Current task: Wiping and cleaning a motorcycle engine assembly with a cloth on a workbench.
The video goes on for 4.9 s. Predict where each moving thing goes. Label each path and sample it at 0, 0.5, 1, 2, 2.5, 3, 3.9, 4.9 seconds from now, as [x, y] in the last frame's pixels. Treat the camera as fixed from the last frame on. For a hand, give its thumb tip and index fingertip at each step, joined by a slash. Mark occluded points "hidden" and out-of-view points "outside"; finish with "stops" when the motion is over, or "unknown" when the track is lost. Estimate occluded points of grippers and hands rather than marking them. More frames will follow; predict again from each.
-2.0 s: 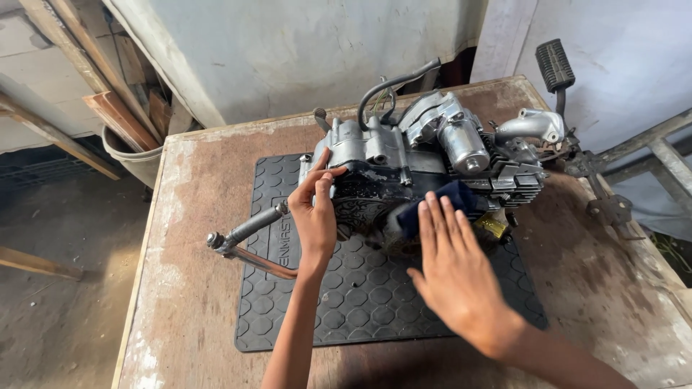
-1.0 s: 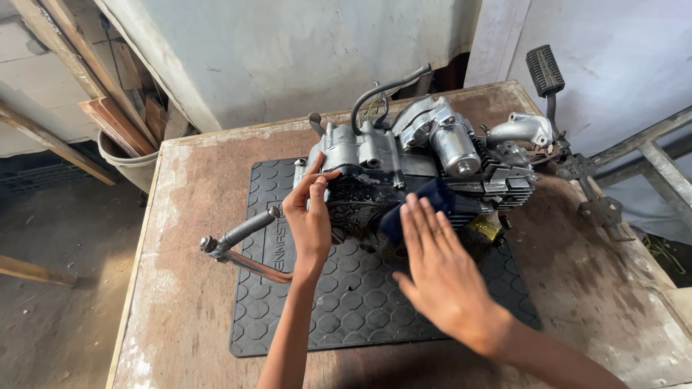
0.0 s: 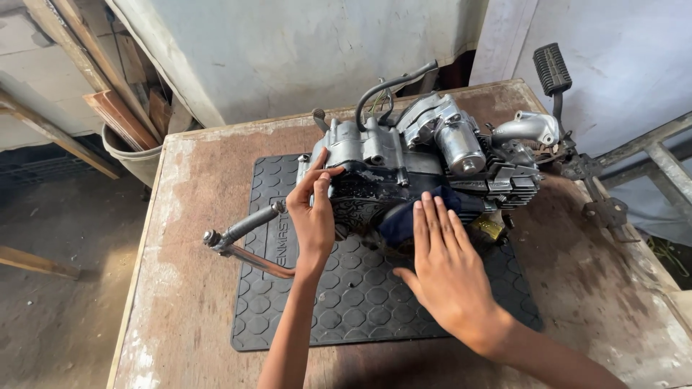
dark blue cloth: [422, 215] [426, 208] [417, 204] [422, 201] [420, 204] [413, 208] [410, 204] [415, 199]
right hand: [396, 271]/[422, 205] [395, 258]/[427, 195] [401, 251]/[420, 189] [405, 248]/[423, 184] [399, 259]/[420, 190] [396, 265]/[408, 194] [379, 256]/[395, 199] [390, 245]/[402, 194]

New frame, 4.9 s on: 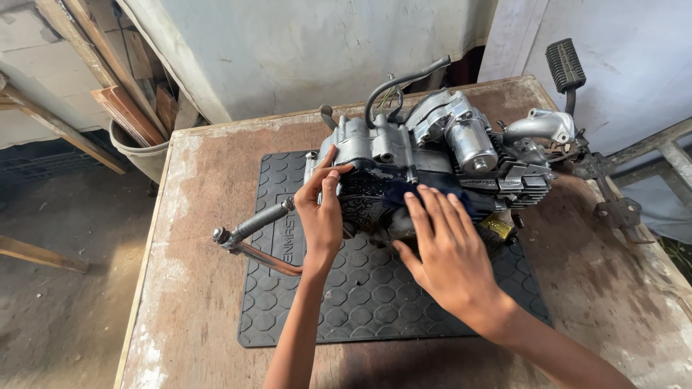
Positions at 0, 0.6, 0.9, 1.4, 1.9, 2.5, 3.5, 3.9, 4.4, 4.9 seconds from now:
dark blue cloth: [425, 198] [426, 198] [418, 198] [421, 199] [422, 198] [420, 195] [431, 205] [429, 200] [443, 189] [433, 205]
right hand: [398, 243]/[412, 193] [397, 244]/[410, 195] [387, 255]/[387, 196] [379, 260]/[382, 199] [380, 258]/[382, 198] [382, 254]/[385, 192] [406, 267]/[423, 202] [404, 259]/[421, 192] [407, 248]/[436, 184] [406, 276]/[427, 206]

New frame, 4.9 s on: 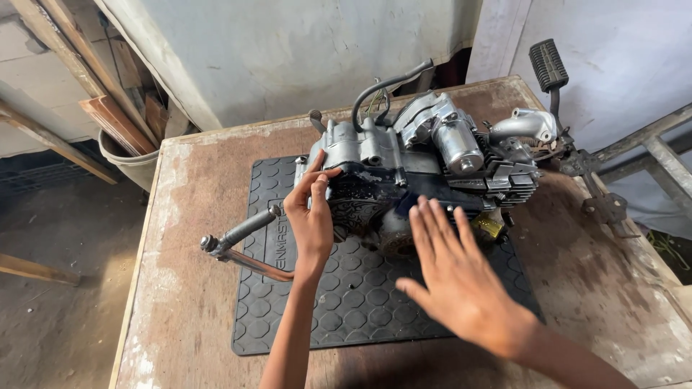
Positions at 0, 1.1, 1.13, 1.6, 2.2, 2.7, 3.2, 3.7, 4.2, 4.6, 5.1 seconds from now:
dark blue cloth: [422, 206] [430, 192] [426, 194] [420, 202] [431, 185] [433, 192] [414, 213] [410, 220] [395, 244] [405, 231] [394, 224]
right hand: [398, 278]/[415, 208] [397, 245]/[428, 189] [395, 253]/[425, 195] [386, 273]/[417, 205] [388, 228]/[420, 178] [391, 249]/[429, 189] [387, 279]/[414, 213] [398, 270]/[388, 221] [421, 256]/[385, 232] [411, 211]/[398, 207] [396, 239]/[385, 227]

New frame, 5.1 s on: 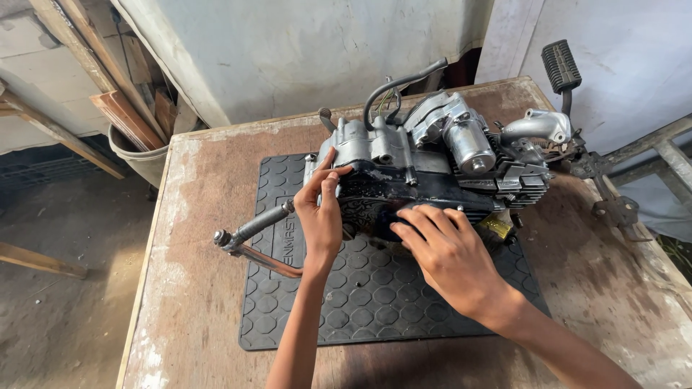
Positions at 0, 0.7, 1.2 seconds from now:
dark blue cloth: [402, 221] [453, 200] [448, 200]
right hand: [404, 237]/[394, 224] [411, 262]/[421, 197] [413, 253]/[437, 190]

